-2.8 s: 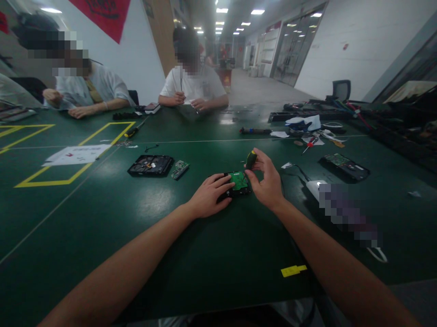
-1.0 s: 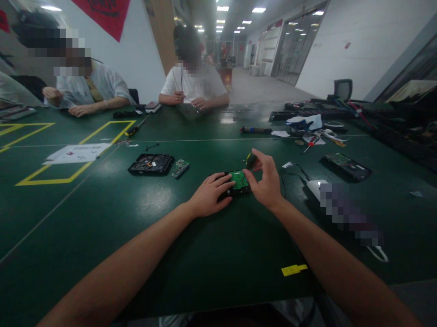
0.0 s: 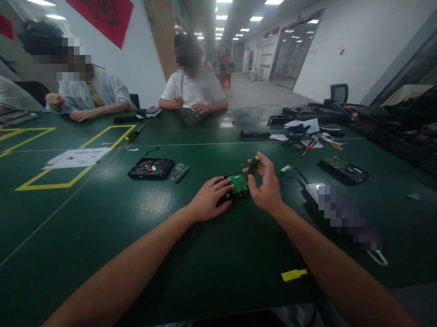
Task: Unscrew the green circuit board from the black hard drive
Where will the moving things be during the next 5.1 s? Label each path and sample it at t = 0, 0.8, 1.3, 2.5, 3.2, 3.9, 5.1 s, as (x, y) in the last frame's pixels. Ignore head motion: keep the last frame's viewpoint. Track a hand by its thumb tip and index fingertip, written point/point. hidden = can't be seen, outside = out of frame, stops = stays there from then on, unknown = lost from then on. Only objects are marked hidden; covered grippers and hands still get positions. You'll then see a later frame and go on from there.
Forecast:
black and yellow screwdriver: (253, 165) (263, 162) (270, 172) (256, 174) (262, 192) (253, 193) (254, 191)
black hard drive with green circuit board: (233, 187) (233, 187) (232, 187) (223, 187) stops
left hand: (229, 203)/(236, 186) (229, 203)/(234, 183) (230, 200)/(226, 176) (231, 202)/(234, 189) stops
right hand: (250, 175)/(258, 152) (256, 171)/(266, 149) (260, 171)/(261, 167) (245, 164)/(245, 165) (246, 181)/(244, 183) (239, 185)/(238, 187) (239, 185)/(237, 187)

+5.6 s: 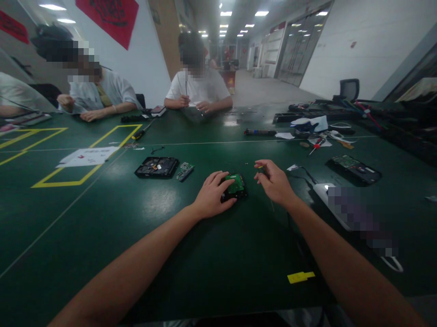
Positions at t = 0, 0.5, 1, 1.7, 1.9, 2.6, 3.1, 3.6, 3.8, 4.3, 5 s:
right hand: (261, 172)/(256, 162) (256, 172)/(256, 157) (254, 175)/(256, 153) (254, 175)/(264, 151) (251, 177)/(261, 154) (258, 171)/(268, 154) (252, 170)/(256, 154) (268, 161)/(266, 153) (268, 163)/(263, 156) (264, 166)/(259, 161) (263, 167)/(258, 161)

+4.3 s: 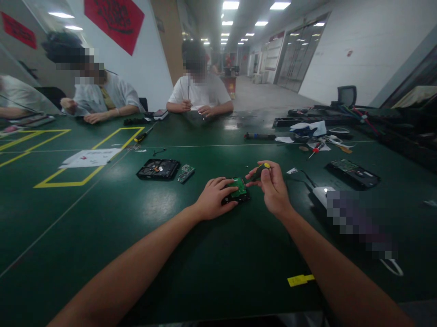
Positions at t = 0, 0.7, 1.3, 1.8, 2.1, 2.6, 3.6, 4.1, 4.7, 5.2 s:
right hand: (264, 169)/(260, 164) (263, 170)/(258, 164) (262, 171)/(255, 162) (262, 172)/(255, 161) (262, 172)/(256, 161) (260, 173)/(258, 157) (249, 167)/(255, 159) (256, 160)/(254, 163) (264, 164)/(254, 169) (259, 169)/(254, 174)

